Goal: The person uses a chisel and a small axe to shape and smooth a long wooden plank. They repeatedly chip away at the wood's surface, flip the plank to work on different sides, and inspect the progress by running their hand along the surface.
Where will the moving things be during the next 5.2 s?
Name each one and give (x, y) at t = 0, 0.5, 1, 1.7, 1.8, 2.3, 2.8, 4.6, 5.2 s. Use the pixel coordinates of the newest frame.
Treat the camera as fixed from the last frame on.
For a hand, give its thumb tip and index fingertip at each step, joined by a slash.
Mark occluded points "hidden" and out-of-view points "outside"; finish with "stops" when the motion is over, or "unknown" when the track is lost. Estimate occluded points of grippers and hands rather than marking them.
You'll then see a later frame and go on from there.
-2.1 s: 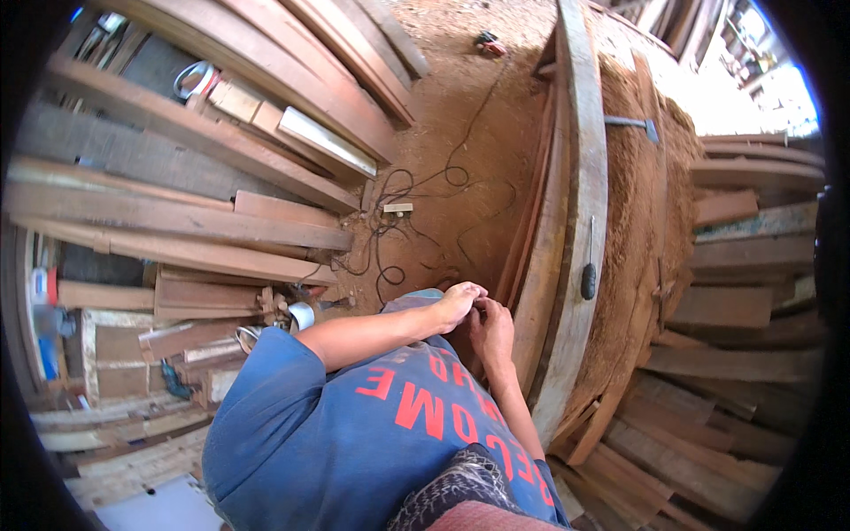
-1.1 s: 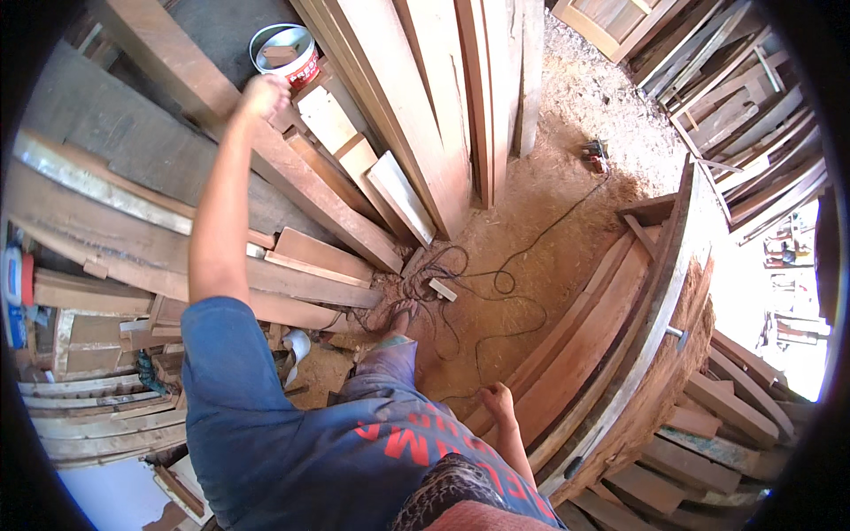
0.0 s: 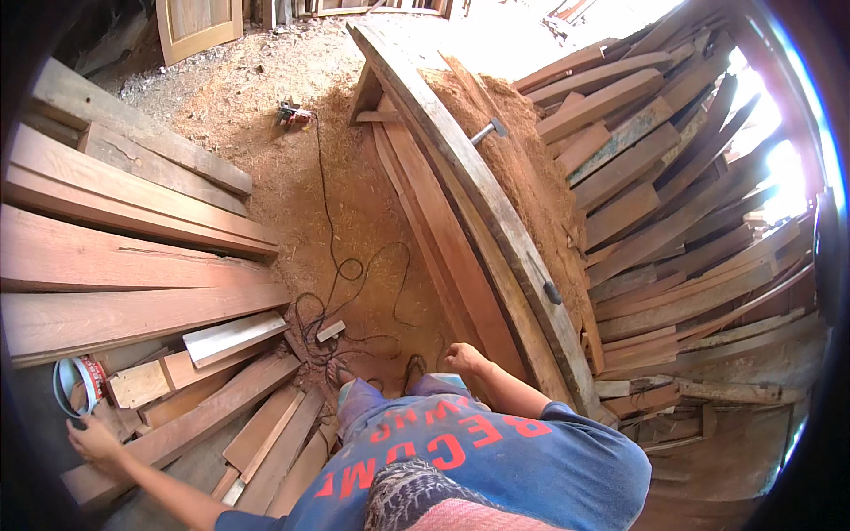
chisel with dark handle: (549, 285) (549, 285) (549, 285) (533, 288) (537, 293) (577, 434) (576, 449) stops
orange corded power planer: hidden (592, 457) (592, 457) (592, 457) (592, 457) (592, 457) (596, 452) (478, 465) (466, 457)
left hand: (76, 412)/(66, 417) (412, 356)/(402, 336) (518, 413)/(515, 376) (501, 274)/(494, 267) (496, 273)/(490, 265) (513, 302)/(512, 290) (511, 352)/(506, 337) (547, 418)/(556, 415) (540, 425)/(550, 423)
right hand: (446, 361)/(447, 356) (493, 373)/(492, 371) (541, 353)/(545, 345) (524, 301)/(527, 301) (527, 306)/(529, 306) (569, 432)/(570, 437) (591, 464)/(595, 469) (475, 468)/(476, 472) (467, 462)/(463, 462)

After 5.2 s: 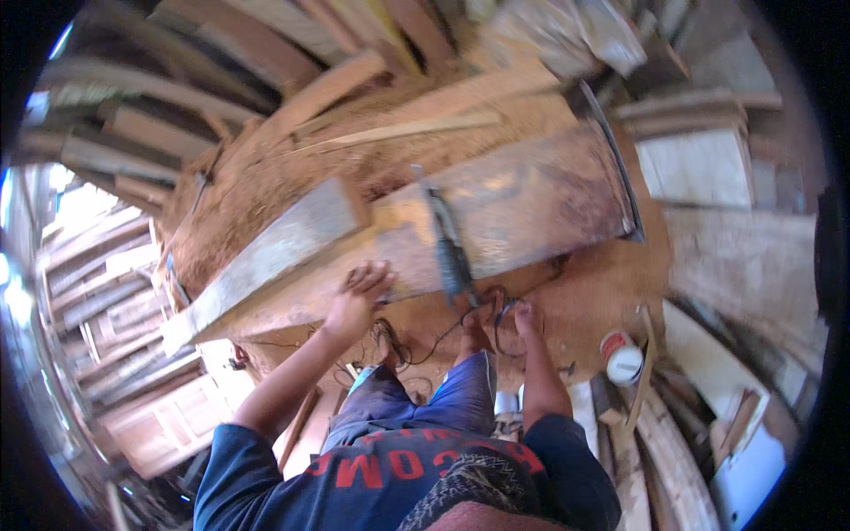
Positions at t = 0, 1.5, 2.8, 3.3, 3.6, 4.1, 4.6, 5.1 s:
long weathered gray wooden plank: (266, 259) (266, 259) (238, 317) (242, 315) (245, 318) (231, 303) stops
small axe: (175, 279) (175, 279) (175, 279) (175, 279) (175, 279) (182, 272) (139, 306) (202, 317)
orange corded power planer: (506, 309) hidden hidden hidden hidden hidden hidden (544, 257)
left hand: (381, 307)/(391, 276) (234, 356)/(238, 352) (194, 325)/(203, 346) (182, 329)/(188, 334) (174, 302)/(175, 301) (197, 279)/(200, 282) (153, 329)/(159, 324) (217, 338)/(201, 314)
right hand: (515, 310)/(518, 310) (231, 285)/(229, 272) (240, 311)/(244, 287) (234, 320)/(224, 305) (227, 325)/(220, 305) (201, 340)/(205, 326) (153, 295)/(159, 295) (212, 328)/(210, 311)

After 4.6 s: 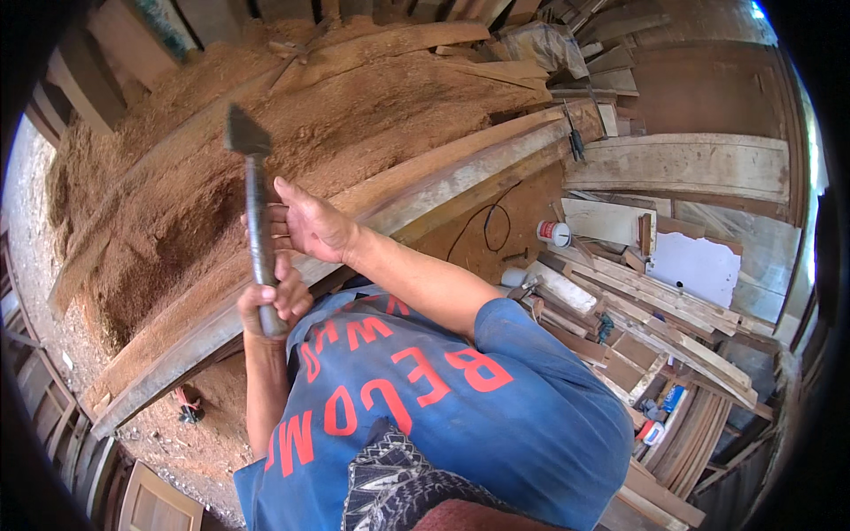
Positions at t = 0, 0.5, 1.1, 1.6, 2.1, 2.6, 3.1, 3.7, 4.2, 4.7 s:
small axe: (256, 212) (480, 181) (582, 133) (498, 210) (381, 263) (283, 310) (188, 363) (153, 393) (123, 449) (265, 396)
left hand: (269, 285)/(279, 268) (350, 276)/(321, 242) (346, 272)/(317, 238) (344, 338)/(317, 326) (396, 444)/(396, 437) (392, 459)/(393, 449) (334, 470)/(336, 462) (243, 455)/(240, 449) (217, 478)/(214, 473) (153, 434)/(148, 425)
right hand: (282, 187)/(262, 201) (471, 199)/(476, 174) (580, 138)/(580, 135) (505, 181)/(492, 194) (375, 238)/(372, 248) (265, 291)/(278, 297) (171, 347)/(188, 349) (154, 386)/(167, 386) (122, 440)/(128, 432) (260, 380)/(269, 382)

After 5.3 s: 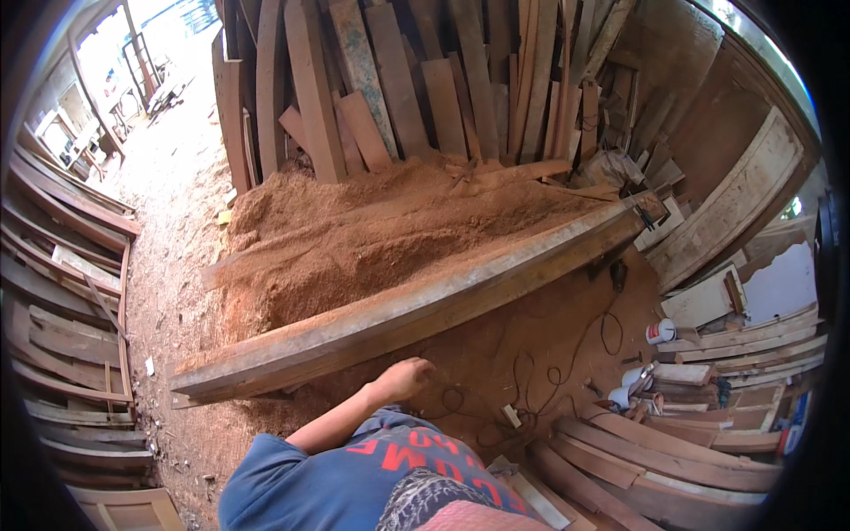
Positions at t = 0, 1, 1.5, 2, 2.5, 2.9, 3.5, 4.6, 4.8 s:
long weathered gray wooden plank: (425, 300) (425, 300) (425, 300) (425, 300) (425, 300) (425, 300) (425, 300) (554, 303) (559, 301)
small axe: hidden hidden hidden (659, 273) (665, 222) (649, 212) stops
left hand: (422, 379)/(432, 368) (554, 271)/(558, 256) (559, 274)/(553, 244) (560, 275)/(553, 247) (561, 279)/(549, 251) (599, 293)/(580, 287) (631, 300)/(616, 309) (631, 276)/(621, 283) (628, 273)/(619, 292)
right hand: (500, 469)/(501, 470) (580, 396)/(581, 399) (621, 364)/(619, 368) (655, 276)/(657, 277) (665, 232)/(667, 231) (650, 222)/(651, 216) (625, 223)/(612, 209) (645, 270)/(633, 273) (644, 268)/(627, 267)

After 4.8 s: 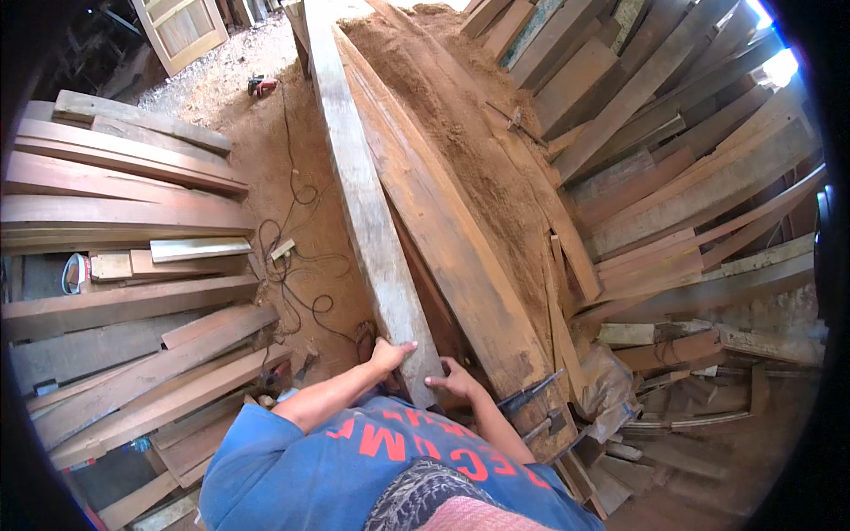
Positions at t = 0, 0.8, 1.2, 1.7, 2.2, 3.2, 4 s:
long weathered gray wooden plank: (361, 192) (388, 216) (396, 217) (415, 204) (408, 198) (391, 183) (323, 106)
left hand: (416, 343)/(393, 337) (444, 334)/(414, 321) (455, 331)/(425, 316) (483, 324)/(421, 318) (469, 328)/(413, 319) (413, 282)/(438, 282) (295, 226)/(387, 189)
right hand: (425, 381)/(435, 363) (447, 379)/(447, 347) (446, 388)/(465, 358) (467, 372)/(483, 343) (455, 379)/(479, 356) (446, 338)/(473, 310) (433, 321)/(441, 228)

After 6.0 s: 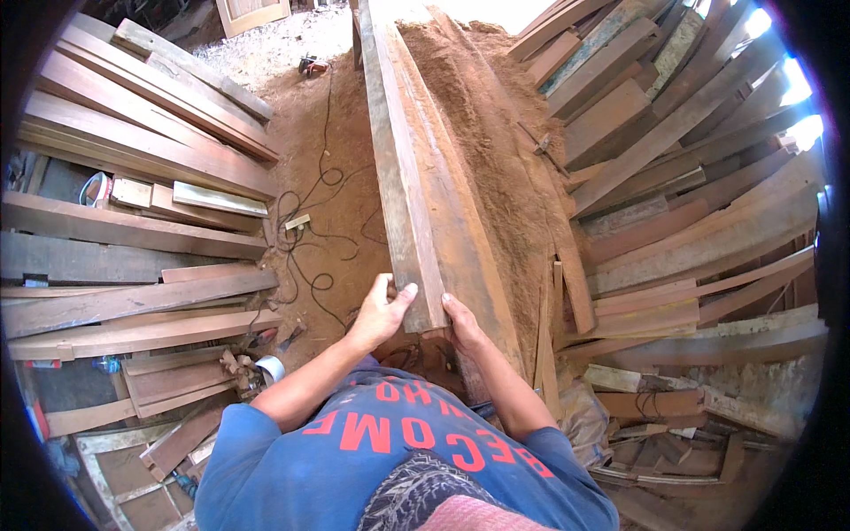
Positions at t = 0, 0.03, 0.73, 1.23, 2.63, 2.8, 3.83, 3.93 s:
long weathered gray wooden plank: (397, 159) (395, 159) (408, 128) (399, 162) (419, 187) stops
left hand: (416, 291)/(402, 285) (412, 288)/(403, 280) (353, 213)/(352, 159) (368, 224)/(382, 204) (307, 334)/(300, 334) (299, 369)/(294, 366) (341, 122)/(341, 126) (345, 114)/(344, 119)
right hand: (444, 295)/(427, 295) (445, 293)/(425, 293) (451, 209)/(383, 214) (445, 255)/(408, 257) (459, 344)/(487, 308) (456, 330)/(486, 300) (403, 150)/(427, 135) (398, 133)/(421, 117)

